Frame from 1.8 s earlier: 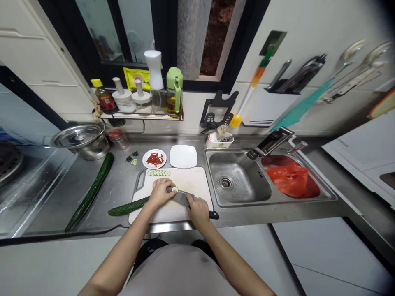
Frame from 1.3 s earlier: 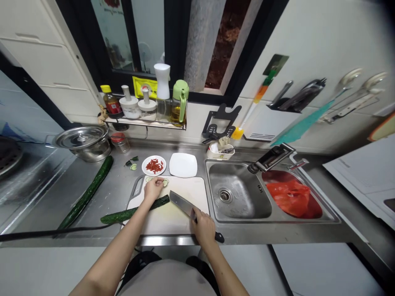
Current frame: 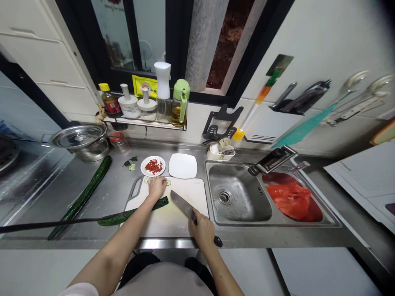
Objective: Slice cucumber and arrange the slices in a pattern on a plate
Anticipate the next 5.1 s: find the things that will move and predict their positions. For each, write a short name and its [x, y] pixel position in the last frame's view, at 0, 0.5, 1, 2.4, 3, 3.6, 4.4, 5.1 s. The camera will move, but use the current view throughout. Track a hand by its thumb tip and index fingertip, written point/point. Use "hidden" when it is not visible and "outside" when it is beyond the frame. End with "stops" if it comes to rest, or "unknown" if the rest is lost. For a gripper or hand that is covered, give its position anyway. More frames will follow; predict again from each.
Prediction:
kitchen knife with black handle: [187, 209] [188, 209] [189, 206] [195, 206] [195, 207] [194, 207] [194, 206] [174, 211]
partly sliced cucumber: [134, 215] [134, 215] [134, 212] [108, 199] [107, 201] stops
round cucumber slice: [168, 183] [168, 182] [168, 182] [168, 182] [168, 182] [168, 182] [166, 191] [156, 196]
left hand: [166, 181]/[167, 181] [165, 181]/[165, 179] [150, 212]/[151, 199] [122, 189]/[120, 182] [125, 189]/[117, 180] [166, 184]/[166, 179] [162, 190]/[165, 188] [152, 194]/[154, 193]
right hand: [194, 219]/[193, 211] [195, 220]/[194, 211] [193, 213]/[193, 215] [192, 208]/[194, 211] [193, 208]/[193, 210] [193, 209]/[194, 211] [192, 209]/[193, 211] [180, 218]/[180, 219]

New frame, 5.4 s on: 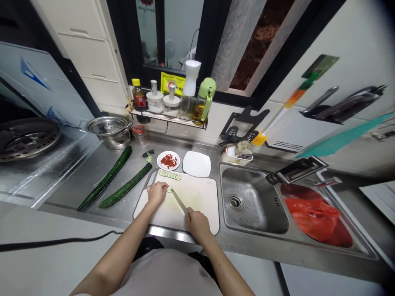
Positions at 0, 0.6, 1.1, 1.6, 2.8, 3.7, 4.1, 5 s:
kitchen knife with black handle: [183, 207] [181, 206] [181, 205] [179, 203] [179, 201] [190, 206] stops
round cucumber slice: [169, 190] [169, 189] [170, 190] [170, 189] [169, 189] [170, 190] [170, 189] [161, 179]
left hand: [166, 187]/[168, 188] [165, 187]/[168, 187] [165, 187]/[168, 187] [164, 187]/[168, 187] [166, 189]/[168, 187] [167, 188]/[168, 186] [169, 189]/[169, 187] [157, 178]/[160, 177]
right hand: [189, 214]/[188, 215] [190, 216]/[186, 214] [189, 217]/[185, 213] [187, 213]/[183, 209] [188, 211]/[183, 208] [195, 214]/[194, 215] stops

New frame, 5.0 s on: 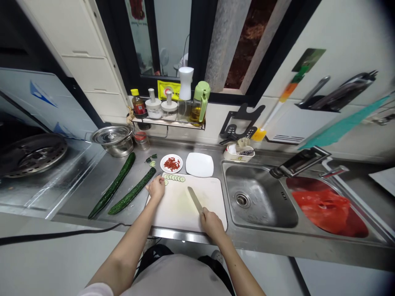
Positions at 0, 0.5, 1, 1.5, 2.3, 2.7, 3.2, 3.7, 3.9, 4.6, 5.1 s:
kitchen knife with black handle: [198, 205] [198, 205] [198, 206] [198, 205] [191, 208] [191, 208] [192, 205] stops
round cucumber slice: [183, 179] [183, 179] [183, 180] [180, 191] stops
left hand: [162, 181]/[164, 180] [176, 180]/[177, 178] [182, 180]/[183, 177] [178, 190]/[179, 188] [173, 192]/[175, 192] stops
right hand: [203, 213]/[202, 214] [203, 213]/[202, 214] [204, 214]/[202, 214] [204, 214]/[202, 214] [199, 218]/[197, 217] [200, 217]/[197, 216] [202, 214]/[199, 213] [201, 214]/[197, 212] [200, 211]/[196, 210] stops

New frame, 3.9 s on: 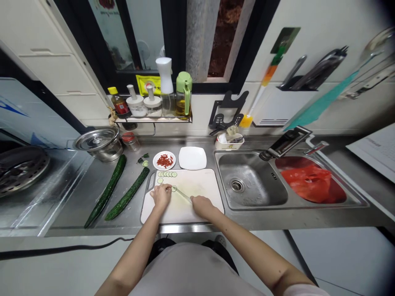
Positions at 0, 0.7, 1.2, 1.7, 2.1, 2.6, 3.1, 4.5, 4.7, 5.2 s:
kitchen knife with black handle: [186, 197] [186, 196] [186, 196] [186, 196] [194, 197] [195, 195] [195, 195] [195, 194] [196, 195] [190, 198]
round cucumber slice: [173, 188] [174, 189] [174, 188] [174, 188] [175, 188] [163, 182] [160, 181] hidden hidden hidden
round cucumber slice: [174, 174] [174, 174] [174, 174] [174, 174] [174, 174] [174, 174] [174, 174] [175, 178] [176, 184] [175, 186]
left hand: [170, 188]/[172, 187] [169, 188]/[171, 186] [171, 189]/[172, 187] [171, 189]/[172, 187] [172, 188]/[173, 187] [162, 182]/[161, 182] [158, 181]/[159, 181] [172, 178]/[174, 176] [173, 183]/[174, 182] [172, 185]/[174, 184]
right hand: [197, 203]/[193, 202] [196, 203]/[192, 202] [196, 203]/[191, 202] [196, 198]/[192, 198] [202, 204]/[201, 204] [202, 202]/[201, 202] [202, 202]/[201, 201] [203, 203]/[201, 203] [203, 203]/[202, 202] [198, 204]/[197, 204]

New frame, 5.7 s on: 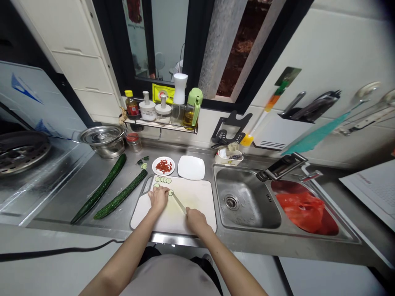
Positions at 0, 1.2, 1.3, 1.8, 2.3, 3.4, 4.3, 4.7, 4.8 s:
kitchen knife with black handle: [182, 206] [180, 204] [180, 203] [183, 207] [181, 203] [186, 205] [196, 208] stops
round cucumber slice: [170, 192] [170, 192] [170, 193] [171, 192] [170, 192] [170, 192] [172, 194] [156, 189] [156, 188]
left hand: [167, 191]/[170, 191] [167, 191]/[169, 191] [167, 191]/[169, 191] [167, 191]/[169, 191] [167, 190]/[169, 192] [166, 190]/[169, 190] [167, 193]/[170, 192] [153, 189]/[154, 188] [153, 188]/[154, 188]
right hand: [192, 215]/[187, 214] [189, 213]/[185, 210] [188, 213]/[184, 210] [193, 216]/[188, 214] [191, 210]/[187, 208] [197, 212]/[193, 211] [200, 217]/[200, 217] stops

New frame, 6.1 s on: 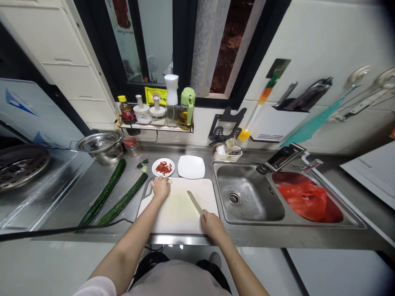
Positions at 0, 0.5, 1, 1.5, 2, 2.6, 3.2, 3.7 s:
kitchen knife with black handle: [197, 206] [198, 206] [197, 207] [190, 209] [187, 209] stops
round cucumber slice: [170, 181] [170, 181] [176, 190] [174, 195] stops
left hand: [168, 182]/[168, 180] [168, 182]/[169, 180] [171, 188]/[172, 186] [170, 193]/[172, 193] stops
right hand: [204, 215]/[202, 217] [203, 215]/[202, 216] [204, 215]/[202, 216] [197, 216]/[196, 217] [195, 218]/[193, 219] [194, 217]/[191, 216] stops

